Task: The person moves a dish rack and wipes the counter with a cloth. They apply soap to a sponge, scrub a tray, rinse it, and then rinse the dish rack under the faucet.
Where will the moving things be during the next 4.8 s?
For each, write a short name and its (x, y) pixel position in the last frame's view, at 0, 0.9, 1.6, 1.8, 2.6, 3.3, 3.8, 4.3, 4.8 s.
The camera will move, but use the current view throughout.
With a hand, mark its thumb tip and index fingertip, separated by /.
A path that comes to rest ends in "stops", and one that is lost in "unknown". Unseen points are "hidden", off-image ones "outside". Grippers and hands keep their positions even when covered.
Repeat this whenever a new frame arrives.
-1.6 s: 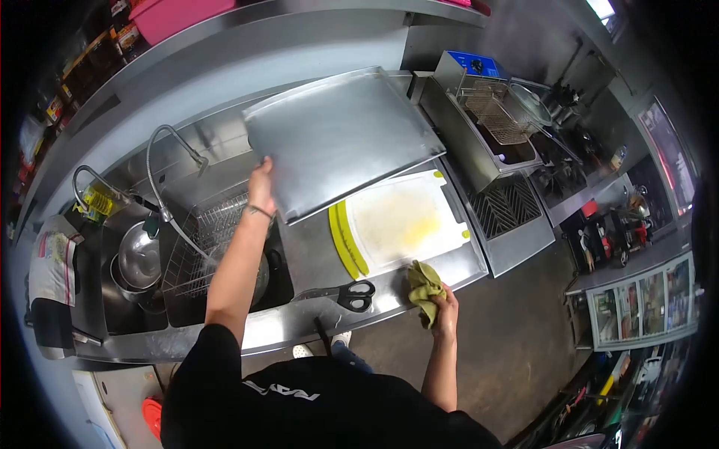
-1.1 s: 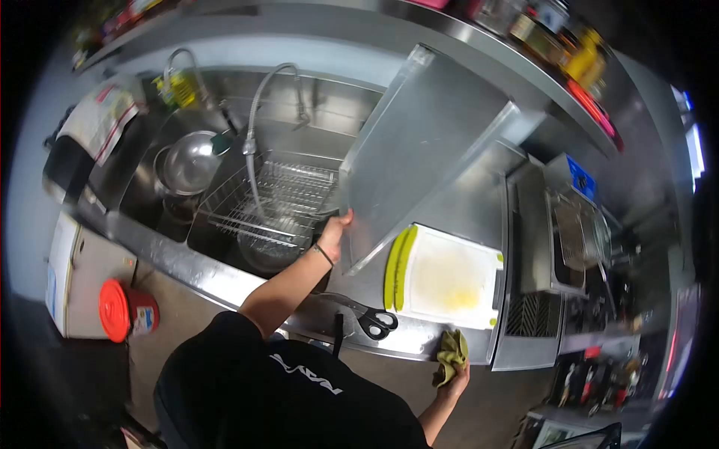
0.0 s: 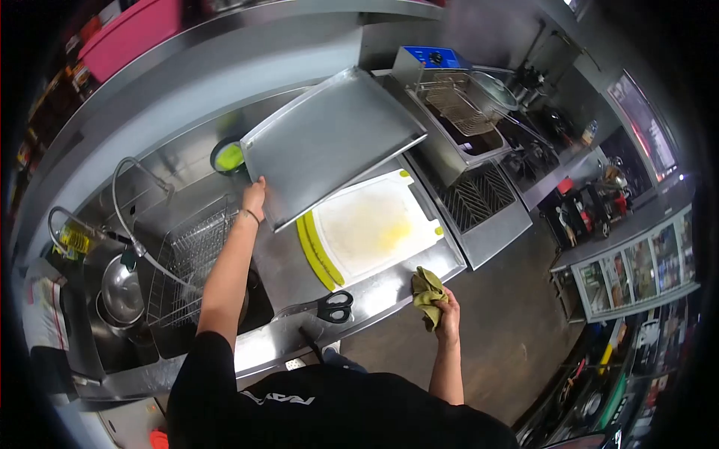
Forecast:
yellow-green cloth: (428, 295) (469, 244) (434, 258) (415, 269) (411, 285) stops
wire dish rack: (191, 264) (191, 264) (193, 271) (186, 273) (163, 278) (168, 275) (168, 283) (169, 279) (170, 277)
yellow and green sponge: (229, 157) (229, 157) (229, 157) (229, 157) (229, 157) (177, 186) (192, 297) (192, 303) (192, 308)
left hand: (261, 173)/(267, 178) (272, 157)/(269, 150) (224, 299)/(223, 295) (195, 329)/(194, 327) (145, 329)/(144, 325) (146, 315)/(148, 307) (150, 319)/(155, 316) (154, 321)/(157, 319) (157, 322)/(160, 320)
right hand: (436, 300)/(436, 283) (455, 254)/(463, 241) (413, 268)/(421, 252) (397, 272)/(409, 258) (199, 215)/(201, 205) (176, 195)/(180, 178) (189, 292)/(191, 291) (177, 314)/(178, 311) (196, 310)/(192, 307)

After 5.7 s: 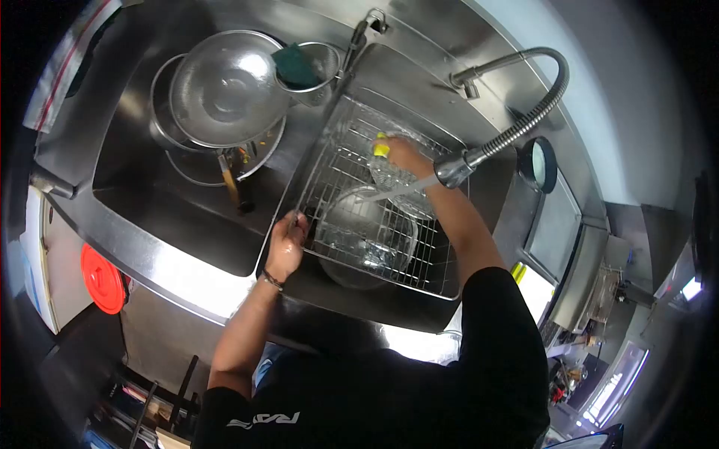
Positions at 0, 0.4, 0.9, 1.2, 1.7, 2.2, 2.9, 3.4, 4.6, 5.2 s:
yellow and green sponge: (382, 147) (370, 238) (388, 241) (409, 248) (415, 202) (418, 165) (372, 141) (345, 115) (327, 216) (371, 182)
right hand: (389, 152)/(374, 141) (375, 248)/(365, 220) (407, 250)/(392, 223) (426, 255)/(421, 247) (462, 179)/(458, 172) (416, 171)/(417, 166) (368, 140)/(367, 133) (344, 111)/(347, 103) (336, 213)/(339, 209) (366, 171)/(348, 137)

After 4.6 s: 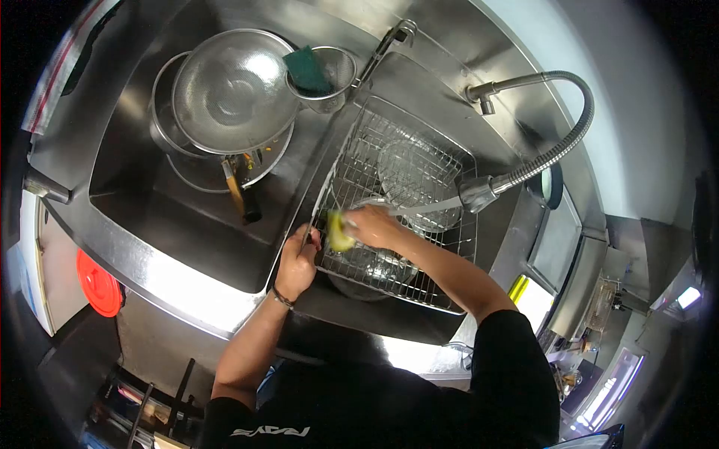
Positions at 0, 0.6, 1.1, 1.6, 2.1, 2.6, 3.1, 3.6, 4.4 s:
yellow and green sponge: (338, 230) (384, 196) (392, 213) (455, 222) (462, 220) (569, 192) (557, 190) stops
left hand: (309, 245)/(315, 242) (309, 242)/(316, 238) (314, 234)/(323, 228) (431, 221)/(429, 210) (458, 196)/(429, 190) (373, 233)/(368, 217) (350, 241)/(340, 239) (346, 247)/(338, 224) (411, 235)/(402, 235)
right hand: (347, 227)/(349, 222) (377, 184)/(361, 149) (391, 183)/(382, 188) (463, 225)/(454, 217) (466, 221)/(463, 218) (552, 172)/(564, 159) (380, 191)/(379, 189) (416, 183)/(402, 195) (432, 199)/(420, 211)

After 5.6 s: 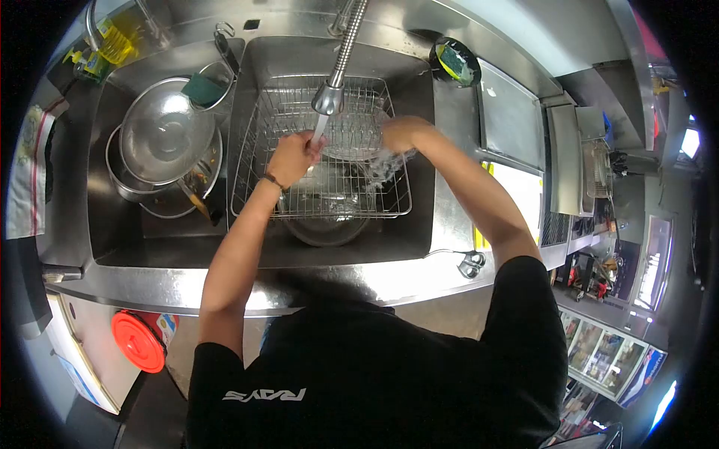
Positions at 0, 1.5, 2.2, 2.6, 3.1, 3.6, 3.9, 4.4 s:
wire dish rack: (324, 152) (326, 184) (315, 192) (317, 187) (319, 188) (314, 187) (321, 186) (323, 188)
left hand: (319, 144)/(322, 140) (341, 260)/(345, 249) (335, 267)/(327, 263) stops
right hand: (377, 143)/(380, 134) (371, 141)/(365, 118) (232, 126)/(250, 137) (311, 132)/(324, 130) (321, 127)/(330, 128) (297, 131)/(306, 134) (304, 134)/(316, 128) (340, 143)/(351, 139)

